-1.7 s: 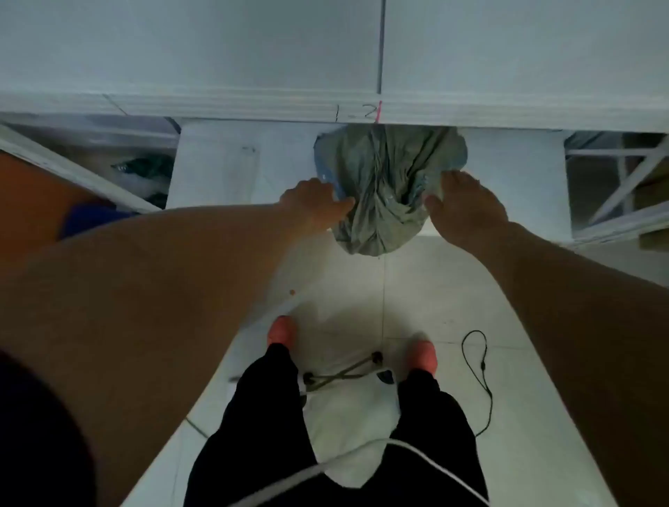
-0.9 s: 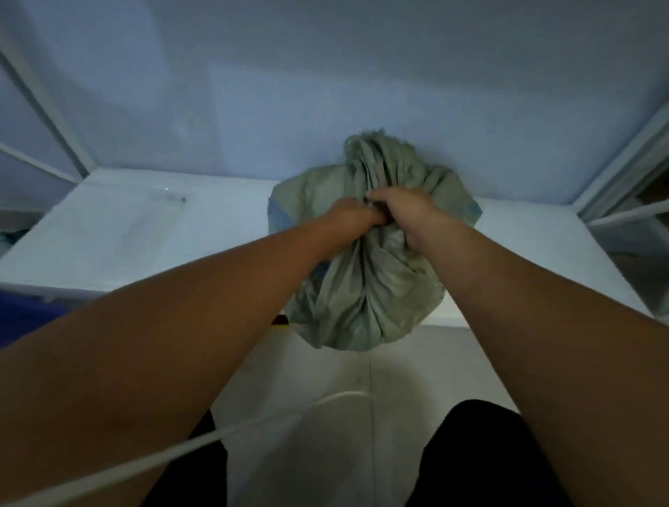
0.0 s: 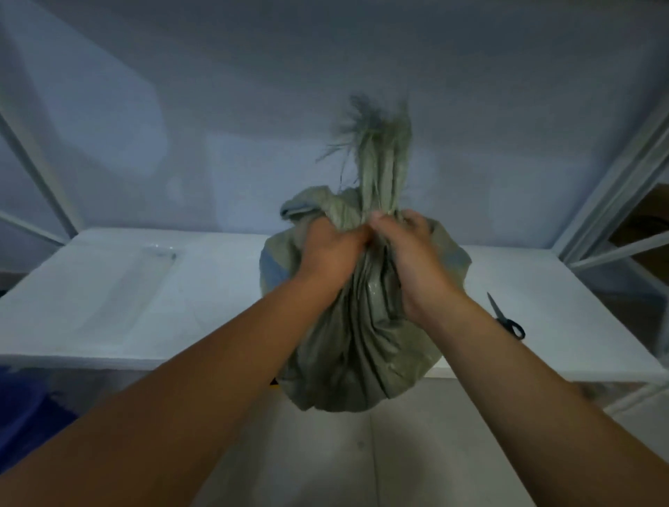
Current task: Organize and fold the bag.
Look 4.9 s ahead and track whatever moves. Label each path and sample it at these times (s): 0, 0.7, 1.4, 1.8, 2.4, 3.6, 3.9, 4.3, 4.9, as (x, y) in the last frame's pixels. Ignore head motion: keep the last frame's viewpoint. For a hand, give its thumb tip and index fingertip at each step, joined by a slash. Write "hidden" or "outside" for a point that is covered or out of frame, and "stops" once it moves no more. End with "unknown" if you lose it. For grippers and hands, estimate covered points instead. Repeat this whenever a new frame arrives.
green woven sack: (364, 287) (347, 297) (350, 295) (352, 293) (358, 303) (360, 313) stops
white zip tie: hidden hidden hidden hidden hidden (178, 309) (178, 309) (178, 309) (224, 296)
left hand: (374, 222)/(374, 215) (251, 242)/(262, 240) (251, 225)/(244, 225) (280, 242)/(282, 219) (300, 238)/(305, 236) (354, 287)/(378, 283) (330, 258)/(330, 271) (221, 332)/(198, 338) (197, 335)/(201, 336)
right hand: (367, 217)/(384, 213) (421, 240)/(422, 231) (443, 212)/(436, 215) (412, 243)/(406, 238) (426, 231)/(425, 209) (337, 253)/(328, 256) (341, 248)/(352, 245) (335, 260)/(344, 256) (333, 261)/(345, 254)

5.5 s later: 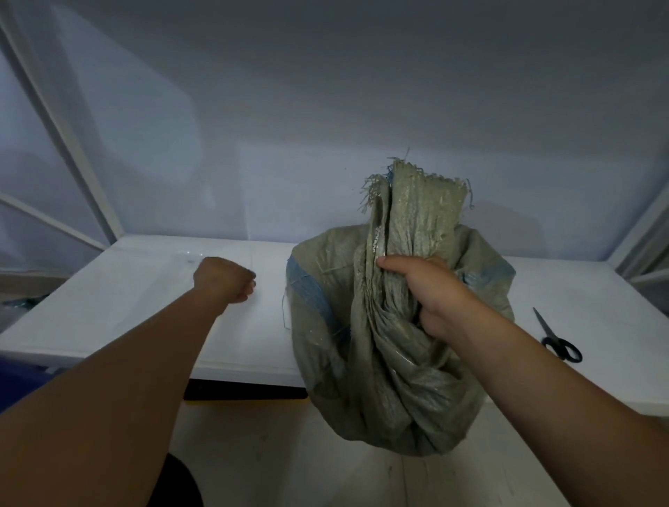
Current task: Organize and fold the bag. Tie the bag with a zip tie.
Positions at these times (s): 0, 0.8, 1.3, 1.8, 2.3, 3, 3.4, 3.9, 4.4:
white zip tie: (249, 251) (243, 228) (261, 245) (280, 265) (281, 257) (329, 298) (323, 290) (312, 314) (328, 302)
left hand: (252, 278)/(250, 286) (241, 262)/(249, 259) (243, 257)/(252, 258) (279, 256)/(278, 276) (269, 254)/(286, 258) (363, 220)/(372, 240) (361, 239)/(365, 240) (361, 261)/(374, 261) (366, 266)/(375, 267)
right hand: (372, 260)/(387, 258) (370, 266)/(387, 263) (369, 263)/(387, 260) (366, 260)/(383, 259) (364, 243)/(381, 249) (383, 247)/(388, 247) (391, 242)/(399, 241) (391, 239)/(385, 237) (390, 247)/(390, 245)

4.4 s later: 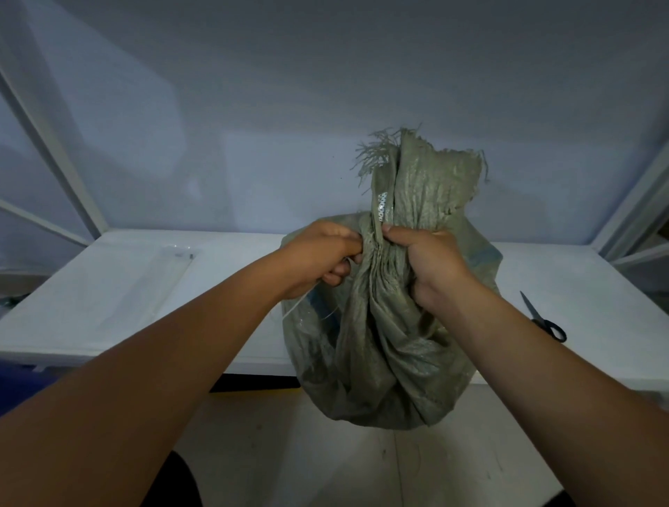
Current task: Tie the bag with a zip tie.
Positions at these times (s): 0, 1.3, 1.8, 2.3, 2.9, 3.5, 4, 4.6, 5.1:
white zip tie: (314, 286) (362, 241) (362, 227) (375, 231) (371, 226) (405, 228) (365, 238) (382, 184) (369, 192)
left hand: (355, 253)/(364, 254) (328, 233)/(315, 242) (348, 198)/(361, 219) (358, 225)/(388, 229) (412, 260)/(416, 245) (348, 227)/(345, 223) (342, 233)/(352, 240) (374, 228)/(379, 221) (378, 227)/(378, 200)
right hand: (379, 233)/(379, 232) (408, 226)/(423, 223) (390, 227)/(405, 223) (389, 232)/(397, 237) (382, 236)/(378, 241) (397, 238)/(382, 231) (374, 224)/(371, 218) (396, 204)/(387, 166) (399, 211)/(384, 178)

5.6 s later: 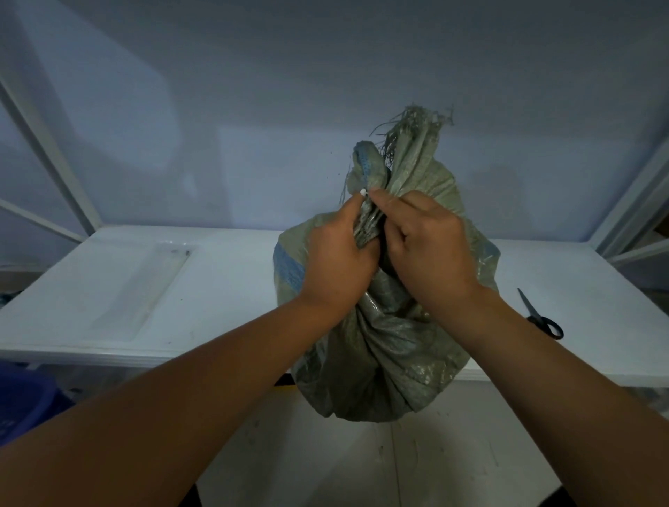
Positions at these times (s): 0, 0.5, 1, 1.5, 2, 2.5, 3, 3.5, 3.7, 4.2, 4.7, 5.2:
white zip tie: (366, 193) (379, 205) (377, 205) (370, 213) (393, 222) (384, 223) (380, 236) (387, 225) (385, 222) (381, 227) (377, 234) (365, 250)
left hand: (375, 228)/(375, 190) (363, 233)/(382, 197) (375, 203)/(379, 209) (370, 214)/(366, 217) (392, 222)/(391, 221) (391, 228)/(392, 230) (385, 239)/(383, 239) (402, 227)/(397, 241) (401, 222)/(401, 231) (409, 248)/(401, 230) (393, 245)/(393, 237) (390, 255)/(386, 257)
right hand: (395, 207)/(376, 184) (392, 218)/(382, 177) (383, 214)/(373, 194) (401, 199)/(406, 208) (385, 198)/(366, 212) (386, 214)/(402, 205) (379, 223)/(401, 224) (388, 220)/(403, 220) (384, 216)/(404, 221) (377, 222)/(392, 221) (376, 223)/(385, 213) (379, 220)/(386, 210)

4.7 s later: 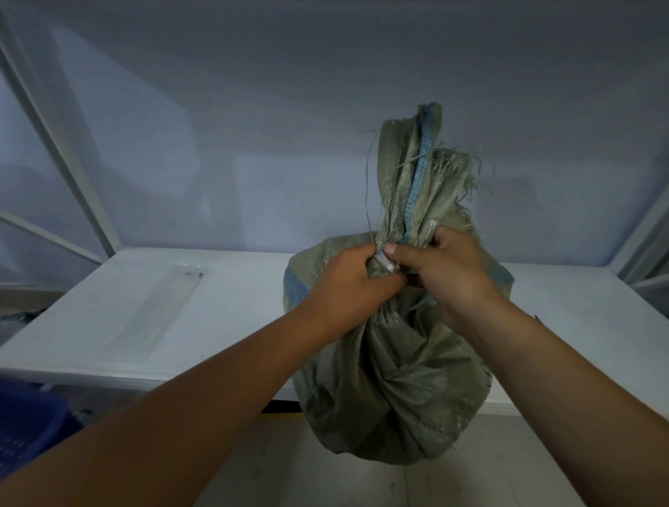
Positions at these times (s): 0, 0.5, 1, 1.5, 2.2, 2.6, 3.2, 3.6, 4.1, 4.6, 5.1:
white zip tie: (385, 261) (373, 277) (385, 262) (407, 256) (388, 249) (393, 244) (382, 246) (387, 264) (387, 262) (385, 253) (387, 252)
left hand: (401, 273)/(401, 265) (398, 283)/(395, 285) (407, 274)/(392, 277) (390, 251)/(395, 253) (381, 241)/(392, 248) (382, 233)/(395, 240) (363, 238)/(359, 224) (361, 259)/(370, 270) (362, 261)/(365, 271) (367, 249)/(373, 262) (366, 242)/(354, 268)
right hand: (384, 251)/(393, 241) (387, 248)/(394, 238) (403, 234)/(411, 225) (417, 221)/(429, 225) (387, 240)/(404, 210) (397, 245)/(414, 216) (405, 252)/(419, 217) (387, 266)/(393, 218) (376, 260)/(409, 211) (378, 250)/(407, 280) (378, 253)/(402, 279)

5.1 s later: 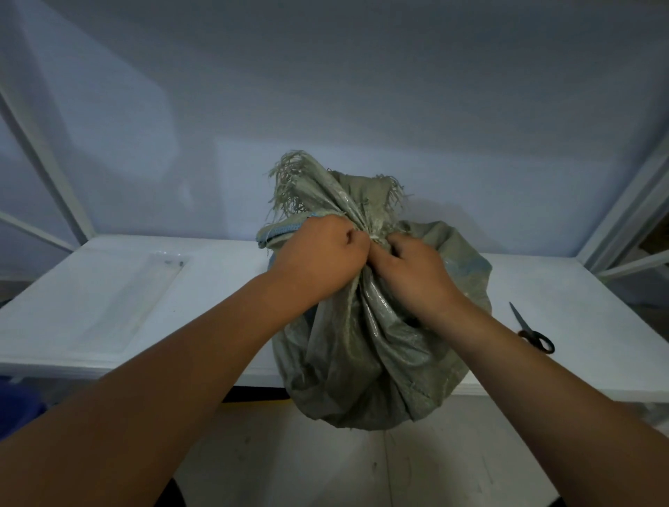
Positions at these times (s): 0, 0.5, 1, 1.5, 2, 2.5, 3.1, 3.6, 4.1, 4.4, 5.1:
green woven sack: (376, 308) (375, 307) (375, 306) (381, 304) (377, 298) (374, 304) (376, 313) (373, 317) (376, 321) (375, 320) (373, 327)
white zip tie: (374, 238) (375, 231) (390, 228) (391, 242) (394, 205) (396, 214) (395, 232) (374, 240) (401, 240) (408, 236) (399, 232)
left hand: (354, 229)/(342, 253) (367, 225)/(349, 251) (389, 234)/(370, 260) (410, 236)/(382, 259) (363, 222)/(363, 230) (370, 229)/(361, 224) (372, 210)/(376, 223) (277, 179)/(285, 176) (174, 199)/(131, 202) (177, 165)/(186, 153) (355, 301)/(385, 224)
right hand: (365, 240)/(388, 265) (372, 234)/(390, 260) (386, 241)/(381, 257) (392, 236)/(386, 250) (392, 215)/(378, 236) (381, 220)/(362, 229) (366, 239)/(353, 254) (354, 263)/(348, 274) (397, 262)/(387, 275) (407, 255)/(398, 265) (381, 246)/(361, 242)

